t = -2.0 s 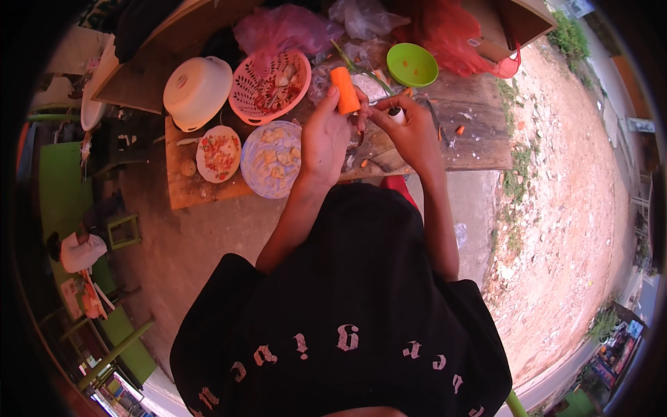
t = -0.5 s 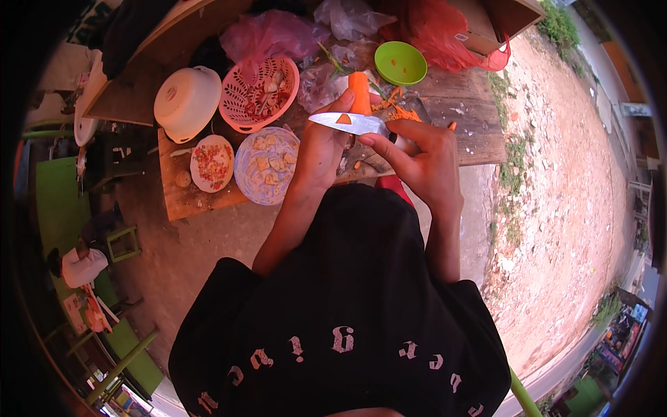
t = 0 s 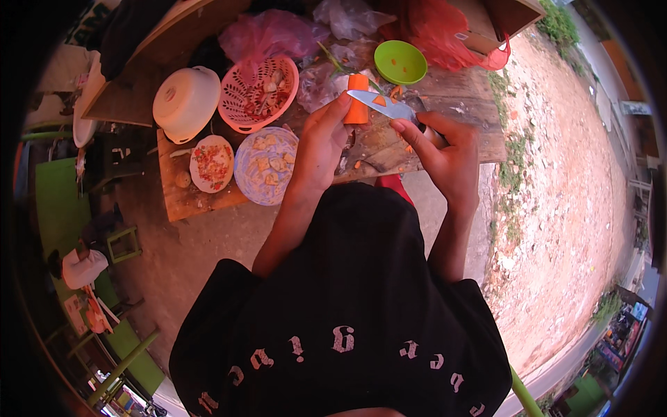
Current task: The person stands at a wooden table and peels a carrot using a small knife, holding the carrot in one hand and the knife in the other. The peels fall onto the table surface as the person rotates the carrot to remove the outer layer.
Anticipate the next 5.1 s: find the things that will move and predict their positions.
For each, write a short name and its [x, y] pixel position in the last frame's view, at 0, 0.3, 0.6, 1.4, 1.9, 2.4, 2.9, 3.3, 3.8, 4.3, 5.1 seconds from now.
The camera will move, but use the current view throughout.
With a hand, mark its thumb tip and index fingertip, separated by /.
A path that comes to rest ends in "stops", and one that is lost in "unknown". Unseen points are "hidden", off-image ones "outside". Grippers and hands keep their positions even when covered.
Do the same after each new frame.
orange carrot piece: [357, 100] [362, 94] [332, 82] [367, 116] [376, 95] [376, 97] [374, 96] [374, 101] [370, 116] [369, 107] [365, 119]
small knife: [398, 113] [370, 123] [342, 110] [410, 72] [379, 127] [382, 124] [384, 127] [382, 129] [412, 105] [389, 122] [387, 117]
left hand: [337, 96]/[365, 93] [341, 88]/[365, 86] [311, 82]/[333, 74] [355, 113]/[379, 111] [352, 94]/[375, 92] [351, 98]/[372, 96] [351, 96]/[374, 95] [353, 104]/[371, 98] [349, 111]/[373, 108] [347, 110]/[366, 104] [341, 112]/[364, 112]
right hand: [396, 124]/[411, 122] [366, 139]/[387, 130] [344, 126]/[366, 111] [406, 79]/[419, 86] [376, 142]/[394, 132] [379, 137]/[398, 129] [383, 143]/[400, 133] [381, 142]/[400, 135] [405, 122]/[420, 119] [387, 139]/[404, 132] [385, 131]/[402, 129]

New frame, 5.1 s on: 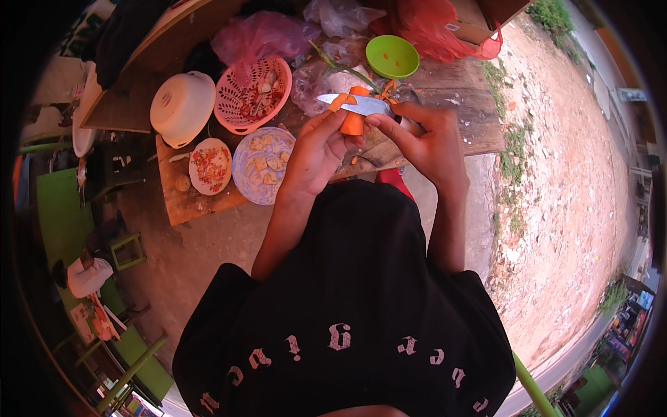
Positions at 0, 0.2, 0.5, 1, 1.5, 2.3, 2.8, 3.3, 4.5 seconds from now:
orange carrot piece: [355, 113] [358, 126] [357, 120] [363, 116] [357, 97] [355, 102] [354, 92] [356, 97] [353, 106]
small knife: [376, 108] [393, 91] [377, 119] [392, 109] [374, 130] [391, 109] [366, 119] [370, 125] [375, 106]
left hand: [330, 107]/[354, 105] [336, 117]/[361, 116] [333, 116]/[356, 117] [344, 117]/[368, 112] [338, 108]/[363, 96] [332, 110]/[357, 100] [333, 105]/[359, 93] [337, 105]/[355, 94] [330, 110]/[350, 107]
right hand: [374, 123]/[392, 121] [387, 107]/[406, 107] [377, 130]/[392, 123] [386, 124]/[403, 123] [373, 146]/[393, 139] [387, 121]/[406, 122] [365, 133]/[386, 127] [367, 139]/[388, 135] [371, 122]/[390, 115]

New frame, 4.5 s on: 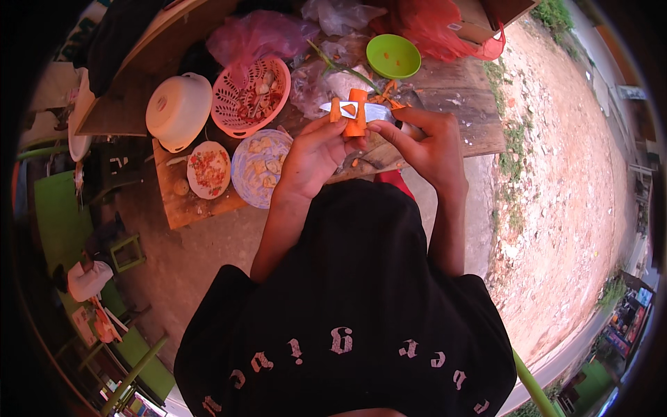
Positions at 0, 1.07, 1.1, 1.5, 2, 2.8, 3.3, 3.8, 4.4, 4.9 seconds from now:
orange carrot piece: [355, 114] [340, 98] [340, 98] [338, 96] [343, 97] [344, 98] [344, 107] [343, 100] [351, 103] [349, 108]
small knife: [378, 114] [363, 126] [363, 126] [360, 123] [360, 124] [359, 126] [386, 104] [358, 126] [365, 130] [381, 115]
left hand: [332, 118]/[353, 115] [317, 111]/[339, 99] [316, 111]/[339, 99] [319, 109]/[340, 96] [322, 109]/[343, 98] [322, 107]/[342, 97] [325, 110]/[346, 104] [321, 109]/[339, 101] [331, 112]/[350, 102] [325, 114]/[348, 109]
right hand: [374, 131]/[393, 122] [360, 139]/[379, 137] [359, 139]/[378, 137] [357, 137]/[379, 134] [356, 139]/[377, 131] [357, 140]/[379, 137] [383, 115]/[401, 115] [356, 141]/[374, 130] [364, 145]/[381, 141] [378, 130]/[394, 124]

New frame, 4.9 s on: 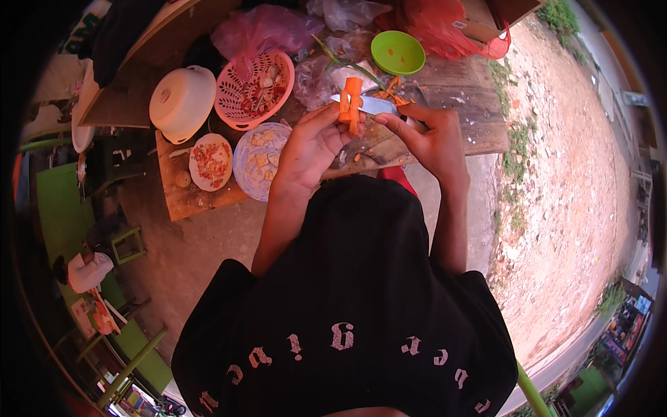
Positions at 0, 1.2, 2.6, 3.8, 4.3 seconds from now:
orange carrot piece: [351, 100] [318, 94] [337, 83] [344, 92] [349, 97]
small knife: [384, 108] [379, 82] [349, 108] [363, 108] [366, 109]
left hand: [327, 106]/[350, 102] [305, 99]/[325, 88] [322, 96]/[335, 80] [329, 105]/[343, 88] [328, 105]/[348, 99]
right hand: [380, 123]/[396, 118] [360, 89]/[363, 104] [349, 118]/[369, 118] [361, 122]/[380, 123] [365, 123]/[383, 116]

